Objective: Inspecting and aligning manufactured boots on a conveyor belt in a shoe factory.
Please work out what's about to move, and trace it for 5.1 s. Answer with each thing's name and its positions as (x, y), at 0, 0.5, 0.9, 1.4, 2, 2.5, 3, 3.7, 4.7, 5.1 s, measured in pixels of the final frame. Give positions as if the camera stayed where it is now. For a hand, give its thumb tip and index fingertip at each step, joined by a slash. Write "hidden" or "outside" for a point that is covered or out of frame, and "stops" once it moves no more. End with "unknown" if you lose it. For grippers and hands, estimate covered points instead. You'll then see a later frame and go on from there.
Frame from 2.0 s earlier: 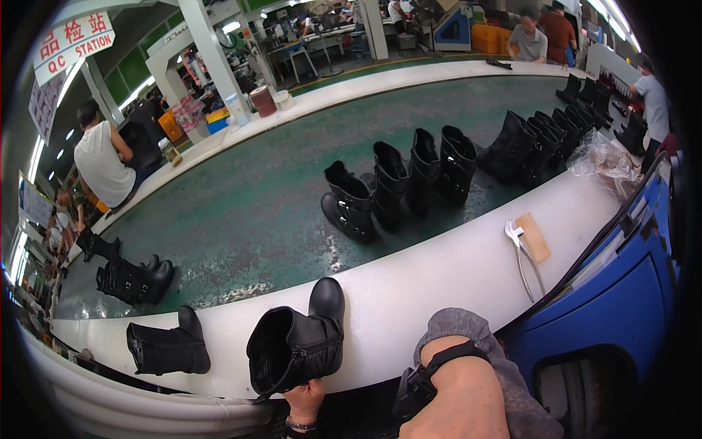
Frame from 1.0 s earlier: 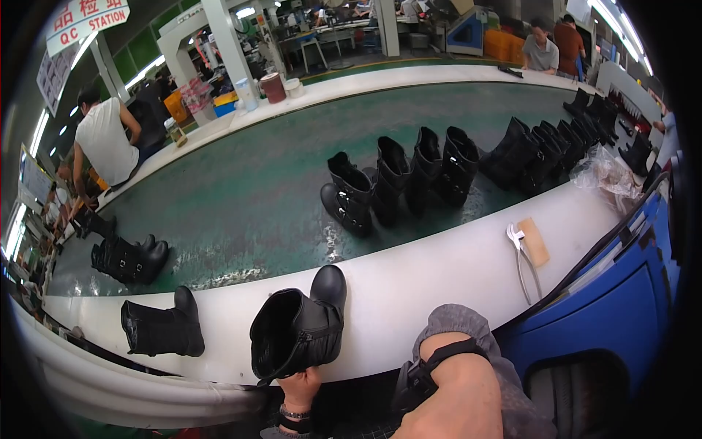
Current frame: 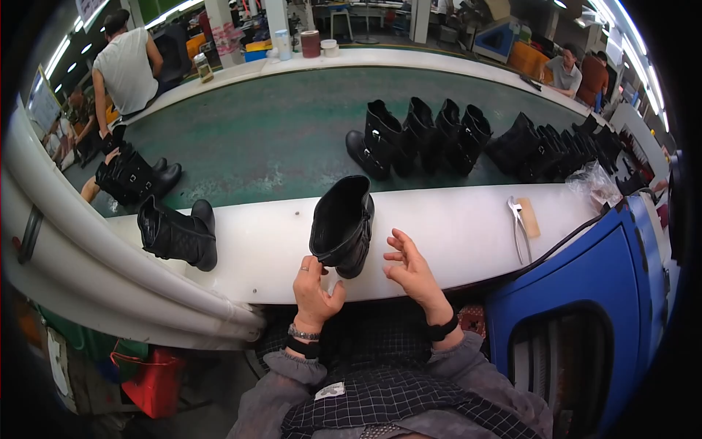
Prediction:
black buckled boot: (343, 225) (285, 234) (242, 242) (233, 246) stops
black buckled boot: (374, 140) (374, 140) (374, 140) (374, 140) (367, 142) (369, 180) (345, 280) (316, 278) (288, 223) (292, 224)
black buckled boot: (412, 136) (412, 136) (412, 136) (412, 136) (412, 136) (412, 136) (412, 136) (412, 136) (379, 136) (380, 145)
left hand: (338, 279)/(329, 265) (309, 266)/(284, 249) (271, 268)/(237, 260) (276, 298)/(254, 298) (322, 261)/(320, 259) (314, 256)/(313, 247) (316, 265)/(314, 240) (297, 261)/(322, 245) (318, 260)/(288, 248) (322, 261)/(293, 249)
right hand: (384, 268)/(392, 231) (328, 292)/(320, 240) (310, 290)/(286, 256) (372, 182)/(386, 165) (372, 141)/(374, 143) (391, 183)/(381, 174) (366, 306)/(361, 296) (340, 307)/(337, 285) (370, 156)/(387, 149) (386, 132)/(384, 136)

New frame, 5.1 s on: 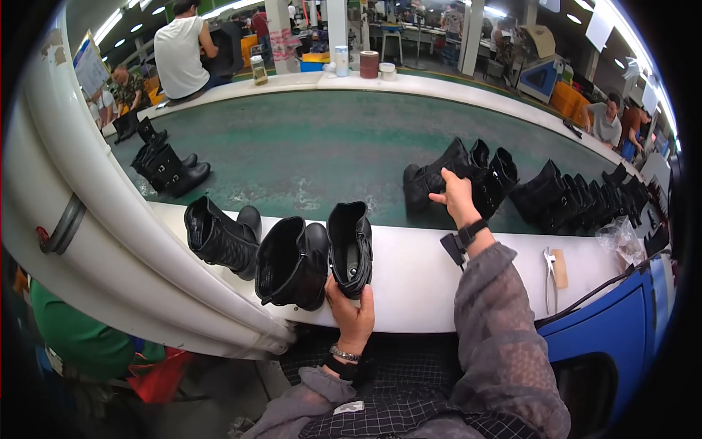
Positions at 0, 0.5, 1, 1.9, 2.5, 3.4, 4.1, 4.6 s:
black buckled boot: (434, 179) (452, 239) (470, 271) (440, 316) (431, 314) (433, 312) (438, 309) (448, 280)
left hand: (369, 288)/(341, 271) (362, 288)/(335, 268) (399, 321)/(393, 298) (405, 299)/(414, 279) (381, 302)/(399, 292) (391, 297)/(400, 285) (389, 296)/(400, 284) (401, 319)/(386, 281)
right hand: (445, 168)/(441, 171) (487, 246)/(463, 240) (491, 291)/(471, 280) (418, 330)/(418, 304) (391, 336)/(391, 328) (398, 334)/(404, 323) (396, 335)/(416, 313) (415, 316)/(428, 291)

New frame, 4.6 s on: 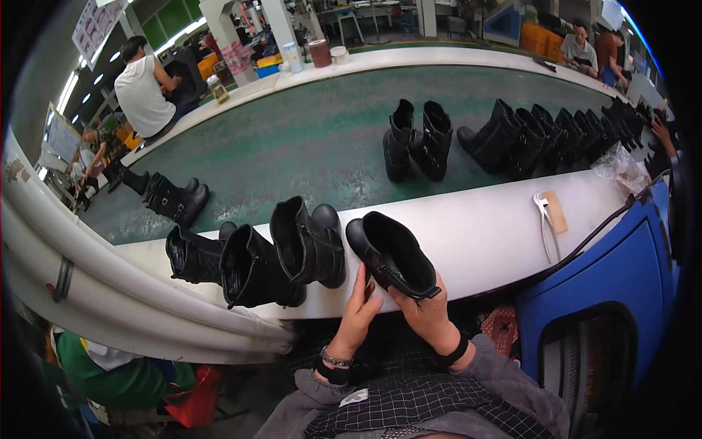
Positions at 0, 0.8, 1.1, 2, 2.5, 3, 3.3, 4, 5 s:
black buckled boot: (392, 255) (373, 267) (371, 267) (388, 263) stops
metal lasting pliers: (545, 221) (546, 217) (541, 221) (508, 264) (518, 257) (496, 256) (505, 255) (521, 254) (497, 275)
left hand: (380, 298)/(362, 263) (392, 300)/(373, 267) (391, 298)/(371, 266) (389, 283)/(381, 263) (384, 282)/(374, 262) (381, 283)/(374, 264) (382, 283)/(373, 263) (384, 280)/(376, 259) (387, 278)/(378, 259)
right hand: (391, 293)/(398, 266) (538, 243)/(557, 226) (528, 253)/(536, 243) (508, 296)/(507, 272) (507, 301)/(506, 274) (493, 305)/(489, 278) (503, 299)/(496, 274) (509, 307)/(505, 277) (495, 309)/(481, 296)

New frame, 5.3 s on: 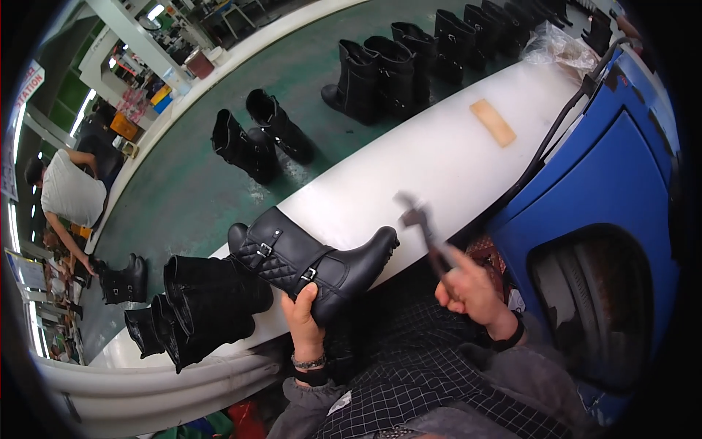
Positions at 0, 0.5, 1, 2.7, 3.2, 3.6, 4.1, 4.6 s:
black buckled boot: (215, 289) (215, 289) (215, 289) (226, 238) (219, 206) (218, 204) (216, 207) (255, 287)
black buckled boot: (310, 263) (287, 269) (302, 270) (250, 227) (242, 196) (238, 195) (234, 201) (251, 304)
metal lasting pliers: (427, 233) (450, 187) (430, 192) stops
left hand: (309, 286)/(298, 262) (314, 285)/(284, 267) (337, 300)/(296, 280) (241, 278)/(236, 248) (239, 260)/(238, 235) (239, 258)/(236, 231) (243, 259)/(238, 232) (325, 297)/(289, 284)
right hand: (458, 268)/(437, 248) (466, 224)/(466, 195) (372, 301)/(370, 240) (321, 211)/(306, 209) (316, 185)/(297, 197) (310, 183)/(292, 196) (307, 189)/(291, 200) (300, 354)/(322, 256)

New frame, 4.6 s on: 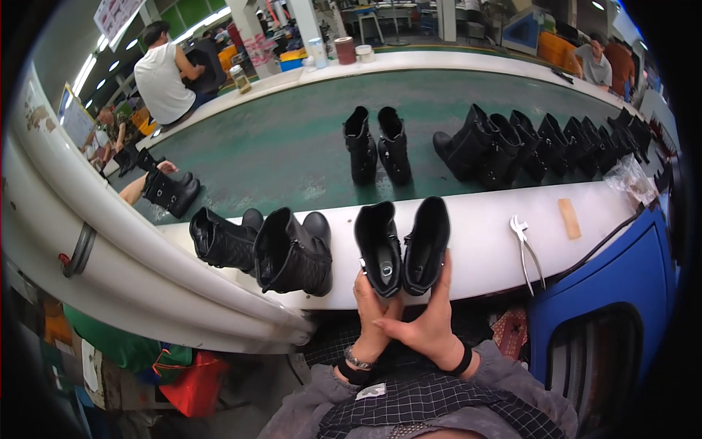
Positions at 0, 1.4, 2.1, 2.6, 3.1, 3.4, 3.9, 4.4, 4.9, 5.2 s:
black buckled boot: (378, 247) (277, 169) stops
black buckled boot: (426, 245) (306, 156) stops
black buckled boot: (360, 145) (360, 145) (346, 145) (362, 159) (409, 150) (400, 137) (409, 153) (451, 223) (474, 224) (497, 258)
black buckled boot: (393, 145) (393, 145) (393, 145) (393, 145) (393, 145) (379, 149) (385, 144) (410, 274) (390, 256) (380, 269)
left hand: (401, 289)/(379, 265) (371, 270)/(367, 262) (371, 269)/(369, 265) (372, 267)/(370, 264) (371, 267)/(371, 265) (376, 268)/(375, 265) (378, 265)/(378, 264) (402, 304)/(385, 273) (427, 291)/(410, 269) (411, 291)/(403, 269)
right hand: (378, 321)/(451, 246) (326, 174)/(329, 151) (346, 159)/(342, 129) (357, 116)/(371, 118) (388, 105)/(407, 104) (390, 148)/(378, 120) (385, 120)/(404, 121) (442, 313)/(464, 260) (453, 263)/(464, 238) (492, 277)/(491, 253)

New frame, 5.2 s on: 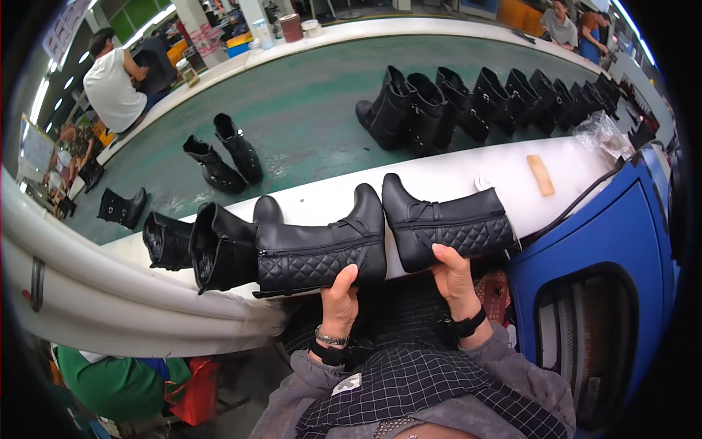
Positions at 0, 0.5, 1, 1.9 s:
black buckled boot: (324, 248) (340, 245) (339, 244) (348, 247)
left hand: (354, 267)/(344, 245) (365, 268)/(358, 245) (364, 266)/(359, 245) (369, 274)/(363, 247)
right hand: (439, 246)/(438, 220) (440, 260)/(439, 232) (439, 267)/(440, 230) (449, 265)/(448, 234)

